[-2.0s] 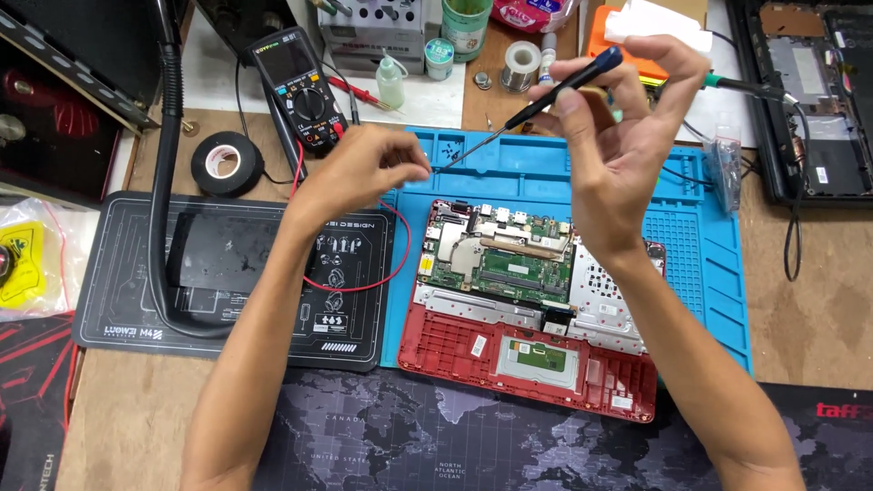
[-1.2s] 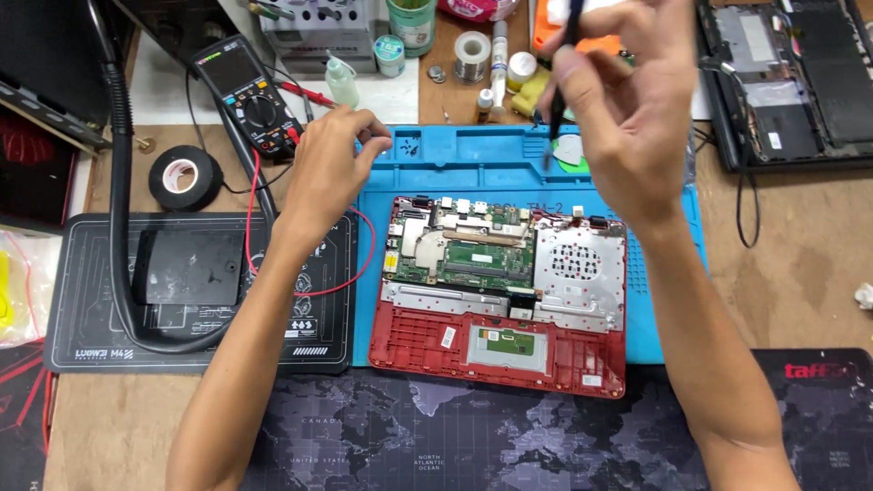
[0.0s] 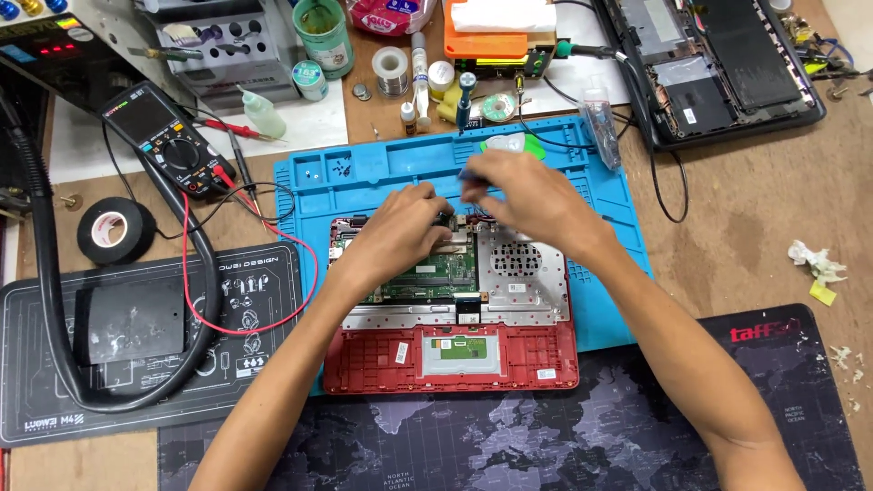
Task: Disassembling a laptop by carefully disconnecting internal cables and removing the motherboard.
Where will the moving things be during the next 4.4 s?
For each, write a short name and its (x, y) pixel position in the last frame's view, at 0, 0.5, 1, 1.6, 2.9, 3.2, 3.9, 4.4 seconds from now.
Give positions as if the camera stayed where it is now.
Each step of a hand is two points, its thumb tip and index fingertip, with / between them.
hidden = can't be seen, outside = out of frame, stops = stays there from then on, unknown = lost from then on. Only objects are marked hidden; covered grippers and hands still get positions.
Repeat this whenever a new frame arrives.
dark blue precision screwdriver: (475, 179) (509, 181) (503, 191) (505, 191) (579, 149) (569, 185) (590, 255) (630, 287)
green laptop motherboard: (430, 266) (430, 266) (410, 259) (414, 261) (449, 155) (388, 225) (394, 278) (416, 275)
metal heatsink plate with copper pipe: (450, 244) (450, 244) (397, 251) (402, 253) (438, 143) (378, 207) (382, 266) (403, 260)
left hand: (444, 234)/(447, 216) (437, 211)/(448, 210) (346, 183)/(345, 194) (349, 214)/(358, 201) (366, 142)/(374, 146) (319, 201)/(336, 213) (320, 253)/(338, 259) (343, 239)/(361, 248)
right hand: (471, 203)/(465, 190) (477, 214)/(486, 215) (467, 225)/(474, 225) (466, 225)/(473, 228) (524, 119)/(537, 120) (512, 191)/(504, 191) (559, 258)/(565, 234) (582, 272)/(584, 229)

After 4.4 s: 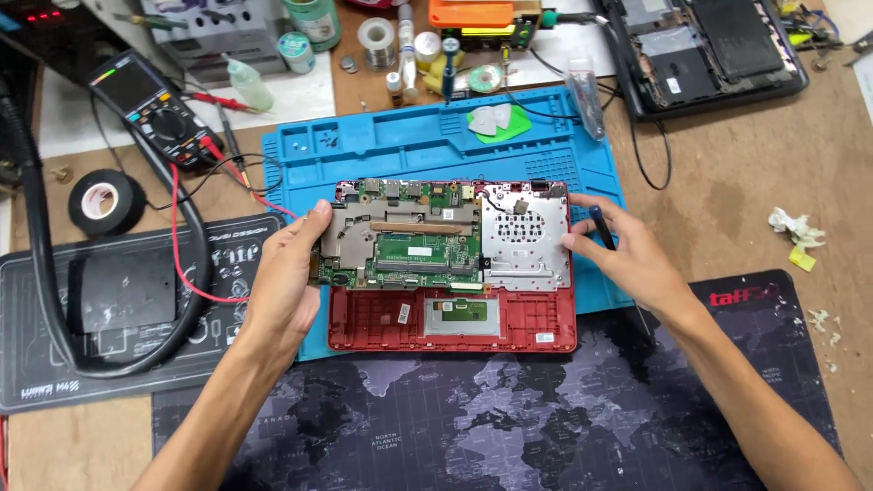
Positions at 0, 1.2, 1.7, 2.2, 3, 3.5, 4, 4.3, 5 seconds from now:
dark blue precision screwdriver: (612, 252) (691, 195) (492, 144) (372, 139) (355, 159) (357, 166) (352, 187) (345, 184) (357, 169)
green laptop motherboard: (402, 243) (463, 226) (381, 247) (386, 252) (379, 254) stops
red laptop chassis: (456, 280) (593, 239) (578, 234) stops
metal heatsink plate with copper pipe: (390, 228) (455, 209) (380, 229) (390, 238) (381, 241) stops
left hand: (328, 203)/(347, 214) (410, 170)/(422, 194) (364, 176)/(358, 211) (390, 179)/(370, 171) (351, 168)/(366, 166) (352, 184)/(372, 182) (349, 198)/(337, 223) (362, 194)/(333, 189) (375, 219)/(388, 185)
right hand: (566, 238)/(569, 197) (653, 201)/(674, 210) (476, 146)/(448, 99) (372, 142)/(384, 73) (359, 166)/(362, 121) (359, 177)/(364, 128) (340, 199)/(358, 165) (337, 178)/(334, 158) (346, 161)/(356, 133)

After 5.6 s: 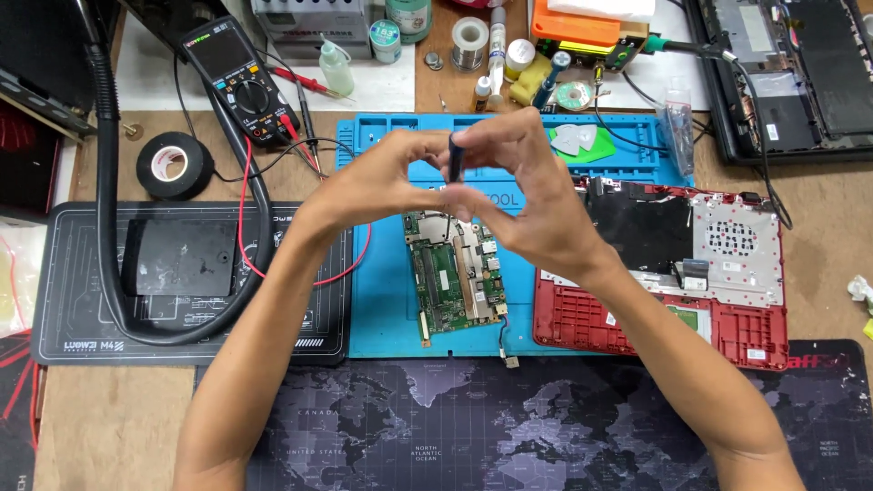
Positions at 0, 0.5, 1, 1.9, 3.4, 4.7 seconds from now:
dark blue precision screwdriver: (454, 172) (512, 122) (528, 105) (507, 119) (491, 241) (617, 178)
green laptop motherboard: (456, 269) (456, 269) (456, 269) (456, 269) (456, 269) (438, 256)
metal heatsink plate with copper pipe: (460, 255) (460, 255) (460, 255) (460, 255) (460, 255) (425, 249)
left hand: (472, 202)/(439, 187) (430, 211)/(435, 194) (416, 161)/(423, 157) (384, 126)/(380, 119) (469, 251)/(492, 250) (390, 271)/(360, 266)
right hand: (445, 193)/(464, 135) (531, 97)/(597, 52) (577, 79)/(649, 59) (530, 110)/(588, 88) (490, 244)/(511, 210) (632, 138)/(698, 112)

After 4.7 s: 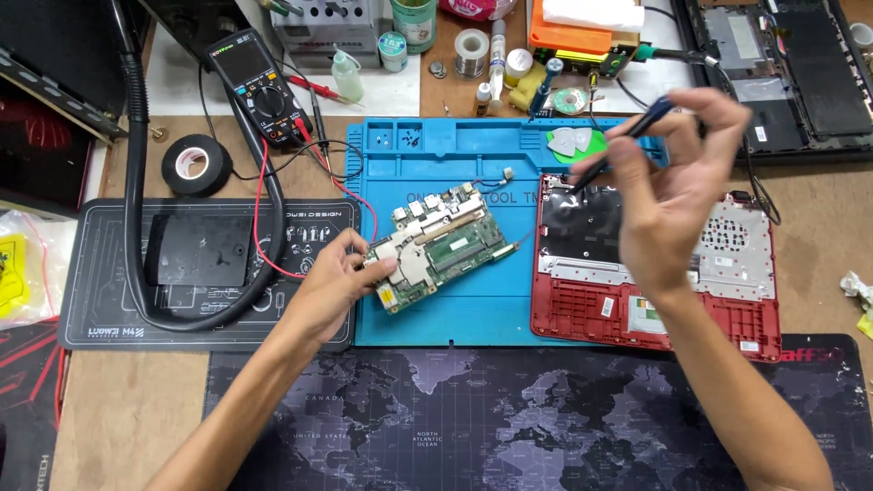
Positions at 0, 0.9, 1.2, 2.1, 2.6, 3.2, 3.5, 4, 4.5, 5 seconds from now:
dark blue precision screwdriver: (600, 166) (454, 185) (452, 181) (436, 178) (423, 170) (435, 168) (433, 167) (468, 113) (469, 99) (510, 155)
green laptop motherboard: (439, 248) (441, 270) stops
metal heatsink plate with copper pipe: (427, 240) (429, 264) stops
left hand: (394, 262)/(366, 257) (427, 228)/(405, 245) (443, 227)/(450, 212) (452, 207)/(472, 203) (459, 212)/(447, 193) (467, 222)/(442, 206) (469, 242)/(440, 208) (444, 224)/(438, 226) (386, 134)/(386, 127) (453, 234)/(442, 214)
right hand: (613, 130)/(669, 104) (481, 185)/(506, 155) (454, 205)/(496, 174) (442, 200)/(470, 169) (435, 198)/(452, 168) (441, 204)/(457, 174) (439, 205)/(449, 161) (501, 127)/(544, 83) (511, 99)/(547, 59) (510, 168)/(503, 150)

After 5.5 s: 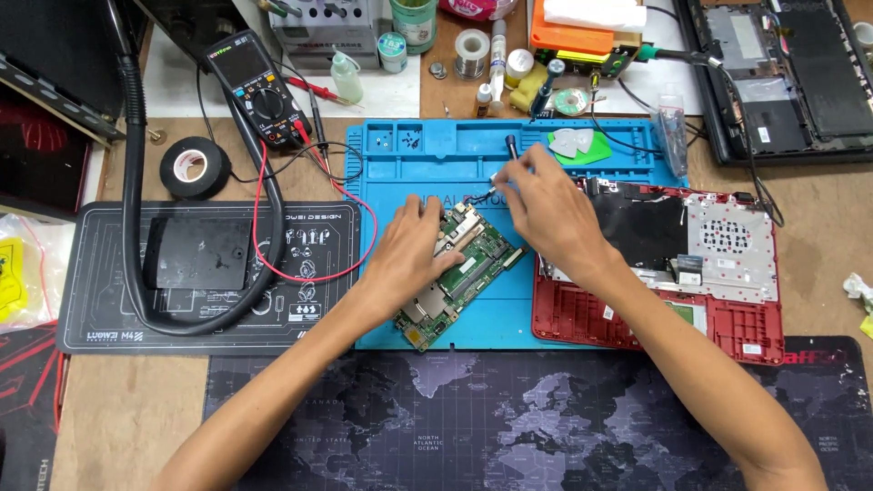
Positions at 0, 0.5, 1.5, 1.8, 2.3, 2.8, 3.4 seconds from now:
metal heatsink plate with copper pipe: (442, 259) (449, 253) (509, 221) (588, 216) (598, 209) (608, 225) (608, 225)
left hand: (458, 261)/(439, 216) (458, 260)/(442, 229) (506, 202)/(502, 179) (552, 211)/(555, 186) (490, 211)/(496, 184) (440, 219)/(451, 195) (426, 258)/(433, 233)
right hand: (505, 190)/(502, 187) (486, 214)/(487, 215) (490, 227)/(497, 170) (575, 228)/(587, 156) (577, 236)/(596, 187) (502, 310)/(498, 262) (498, 289)/(499, 251)

